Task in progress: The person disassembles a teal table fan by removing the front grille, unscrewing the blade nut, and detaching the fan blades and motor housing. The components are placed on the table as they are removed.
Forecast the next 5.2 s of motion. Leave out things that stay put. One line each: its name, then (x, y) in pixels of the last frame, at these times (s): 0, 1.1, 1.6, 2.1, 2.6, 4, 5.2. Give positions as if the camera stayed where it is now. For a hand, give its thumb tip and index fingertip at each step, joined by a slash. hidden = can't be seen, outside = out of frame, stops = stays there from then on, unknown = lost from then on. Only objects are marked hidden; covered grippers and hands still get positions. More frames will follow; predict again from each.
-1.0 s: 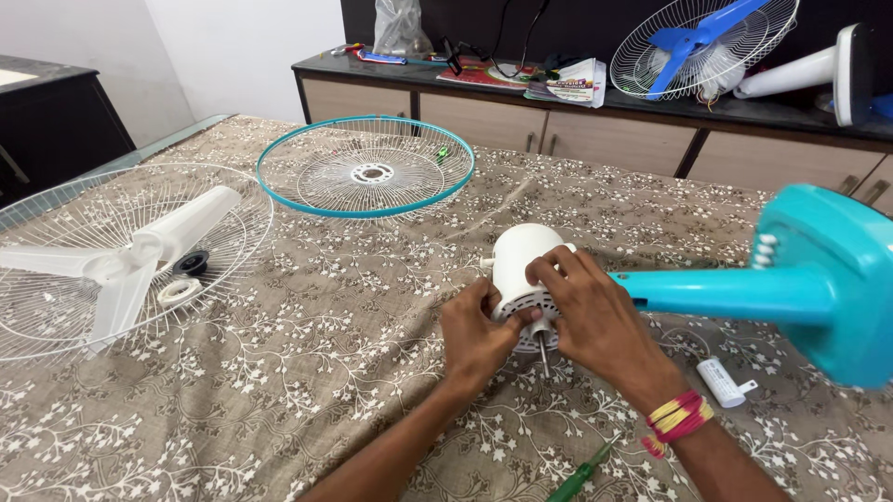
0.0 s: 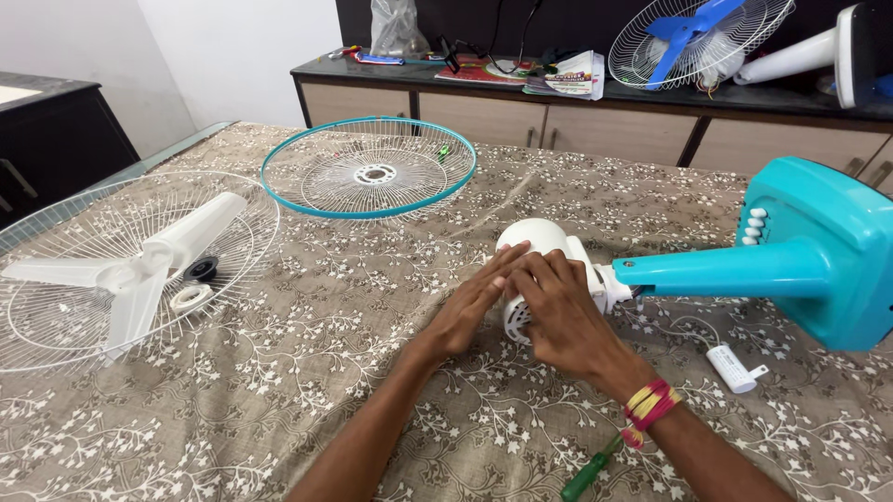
teal table fan body with white motor housing: (712, 272) (710, 271) (720, 244) (728, 274) (754, 305) (747, 307) (733, 329)
left hand: (504, 284)/(524, 251) (516, 335)/(544, 266) (536, 332)/(531, 257) (563, 357)/(551, 273) (561, 351)/(550, 270) (489, 278)/(498, 278) (542, 288)/(501, 238)
right hand: (535, 329)/(516, 291) (595, 338)/(601, 334) (594, 332)/(591, 319) (567, 357)/(591, 330) (575, 354)/(588, 329) (615, 348)/(609, 355) (583, 356)/(604, 363)

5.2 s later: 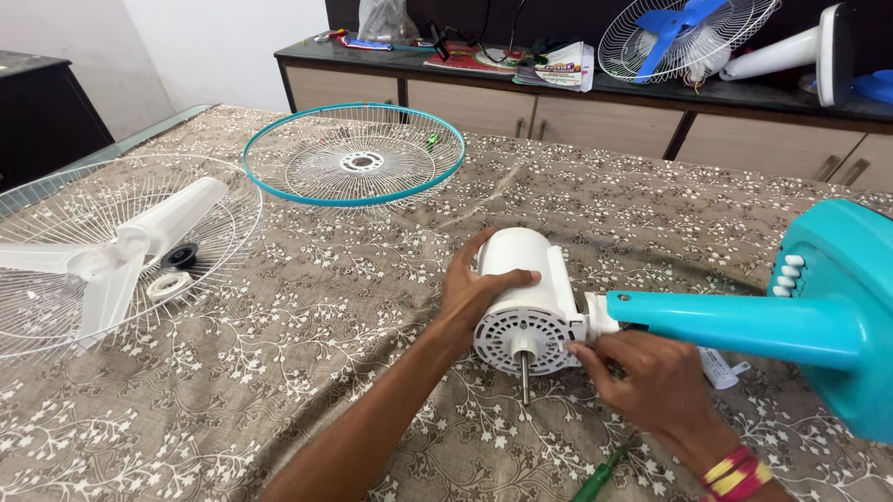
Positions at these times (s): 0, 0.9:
teal table fan body with white motor housing: (719, 321) (748, 336)
left hand: (530, 283)/(490, 232) (476, 252)/(514, 272)
right hand: (572, 350)/(593, 357) (652, 344)/(635, 297)

